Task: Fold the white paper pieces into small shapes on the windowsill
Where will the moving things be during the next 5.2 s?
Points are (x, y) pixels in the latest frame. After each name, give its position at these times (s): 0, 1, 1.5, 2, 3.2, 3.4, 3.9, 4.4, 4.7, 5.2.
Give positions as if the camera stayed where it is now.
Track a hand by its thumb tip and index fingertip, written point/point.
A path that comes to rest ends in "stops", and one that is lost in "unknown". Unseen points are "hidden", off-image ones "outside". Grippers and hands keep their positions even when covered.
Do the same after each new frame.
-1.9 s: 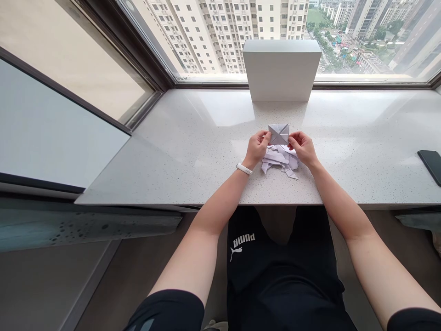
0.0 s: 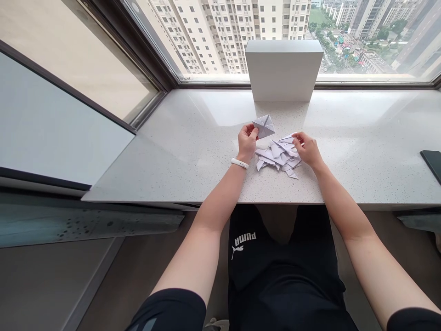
square folded paper with diagonal creases: (264, 127) (266, 127) (266, 128) (271, 130) (284, 141) (284, 141) (285, 140) (282, 137) (292, 131) (319, 116)
crinkled square folded paper: hidden (294, 160) (290, 146) (302, 136) (287, 140) (286, 140) (286, 139) (282, 136) (292, 131) (318, 114)
left hand: (259, 124)/(255, 126) (261, 124)/(257, 126) (261, 125)/(258, 126) (266, 128)/(262, 128) (283, 137)/(278, 137) (280, 135)/(279, 137) (282, 135)/(279, 137) (278, 131)/(275, 135) (271, 129)/(268, 135) (258, 126)/(255, 134)
right hand: (290, 138)/(290, 140) (289, 167)/(295, 158) (290, 152)/(293, 146) (301, 130)/(304, 131) (288, 131)/(296, 137) (288, 130)/(296, 136) (289, 131)/(295, 136) (288, 135)/(292, 137) (296, 128)/(302, 131) (325, 117)/(326, 114)

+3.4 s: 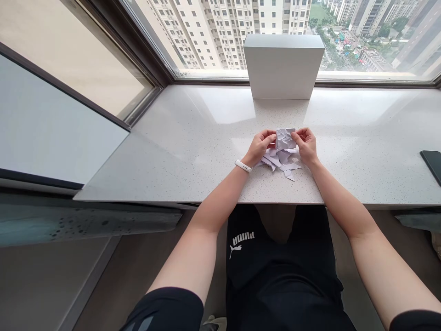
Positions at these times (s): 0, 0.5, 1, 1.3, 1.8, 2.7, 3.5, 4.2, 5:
square folded paper with diagonal creases: (283, 140) (285, 139) (281, 136) (292, 130) (318, 115) stops
crinkled square folded paper: (286, 139) (286, 138) (281, 135) (292, 129) (318, 112) stops
triangular folded paper: hidden hidden hidden hidden hidden hidden hidden (287, 139) (289, 127)
triangular folded paper: hidden hidden hidden hidden hidden hidden hidden (273, 148) (269, 135)
left hand: (280, 133)/(278, 136) (281, 133)/(279, 135) (278, 130)/(274, 134) (271, 128)/(267, 133) (257, 124)/(254, 132) (259, 123)/(254, 133) (259, 123)/(253, 135) (269, 132)/(260, 138) (272, 124)/(266, 133)
right hand: (288, 129)/(296, 135) (288, 129)/(295, 135) (287, 134)/(292, 135) (296, 127)/(302, 130) (325, 115)/(327, 113) (320, 108)/(327, 106) (308, 110)/(321, 106) (291, 139)/(285, 132) (285, 130)/(287, 125)

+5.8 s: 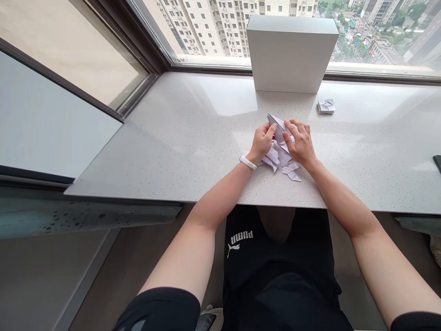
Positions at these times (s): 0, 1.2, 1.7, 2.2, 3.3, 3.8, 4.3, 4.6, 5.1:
triangular folded paper: (279, 125) (301, 123) (298, 123) (292, 131) (284, 134) (284, 131) (280, 136) (286, 131) (286, 127)
triangular folded paper: hidden (283, 154) (282, 158) (280, 147) (282, 137) hidden hidden hidden hidden
left hand: (279, 120)/(280, 128) (271, 142)/(273, 138) (279, 150)/(272, 146) (282, 129)/(272, 131) (276, 120)/(272, 122) (277, 119)/(275, 122) (277, 125)/(272, 125) (280, 124)/(276, 123) (283, 129)/(280, 132)
right hand: (281, 133)/(281, 120) (304, 119)/(303, 122) (301, 118)/(299, 121) (295, 128)/(292, 130) (285, 137)/(286, 131) (285, 138)/(284, 138) (284, 137)/(285, 124) (286, 132)/(292, 131) (286, 131)/(291, 130)

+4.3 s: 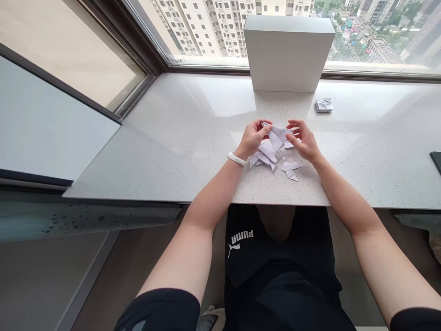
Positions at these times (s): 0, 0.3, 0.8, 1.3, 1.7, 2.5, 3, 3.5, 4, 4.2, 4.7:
triangular folded paper: (278, 135) (284, 130) (285, 126) (285, 127) (287, 129) (285, 129) (326, 125) stops
left hand: (275, 124)/(270, 125) (278, 123)/(274, 123) (281, 128)/(279, 131) (282, 131)/(279, 132) (284, 132)/(280, 134) (282, 131)/(280, 133) (277, 130)/(274, 132) (276, 127)/(273, 132) stops
right hand: (282, 136)/(283, 123) (284, 131)/(290, 130) (284, 130)/(289, 129) (289, 130)/(283, 129) (289, 132)/(286, 129) (286, 131)/(288, 126) (328, 121)/(332, 121) (331, 126)/(331, 123) (332, 126)/(333, 123) (333, 126)/(334, 123) (336, 121)/(334, 121)

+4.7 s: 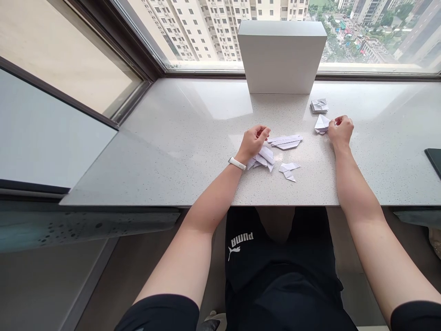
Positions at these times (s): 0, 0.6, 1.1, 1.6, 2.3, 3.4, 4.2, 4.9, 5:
long boat-shaped folded paper: (286, 142) (286, 142) (286, 142) (279, 141) (284, 130) (283, 131) (283, 133) (289, 131) (288, 132)
left hand: (272, 127)/(269, 134) (272, 128)/(269, 135) (265, 132)/(266, 127) (274, 145)/(274, 137) (272, 134)/(271, 132) (271, 129)/(270, 131) (269, 133)/(271, 133) (255, 150)/(254, 145) (257, 149)/(255, 146)
right hand: (332, 121)/(331, 121) (330, 118)/(332, 118) (291, 141)/(285, 128) (285, 147)/(277, 135) (288, 131)/(291, 122) (292, 128)/(295, 127) (290, 127)/(295, 126) (295, 125)/(300, 120) (294, 126)/(300, 122)

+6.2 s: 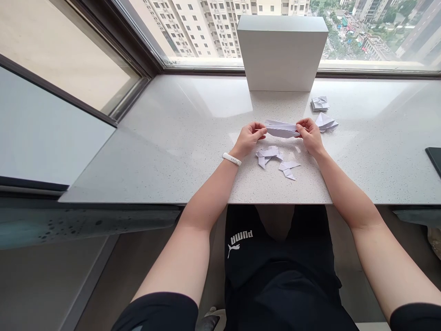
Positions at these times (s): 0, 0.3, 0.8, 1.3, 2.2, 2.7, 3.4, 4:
long boat-shaped folded paper: (283, 129) (281, 129) (281, 130) (280, 130) (282, 129) (281, 129) (282, 129) (353, 91)
long boat-shaped folded paper: (280, 131) (280, 132) (281, 131) (280, 131) (282, 130) (281, 130) (282, 131) (352, 94)
right hand: (291, 123)/(296, 126) (291, 124)/(295, 126) (291, 125)/(293, 125) (293, 122)/(292, 124) (293, 122)/(298, 122) (292, 123)/(298, 125) (293, 122)/(300, 124) (371, 95)/(379, 91)

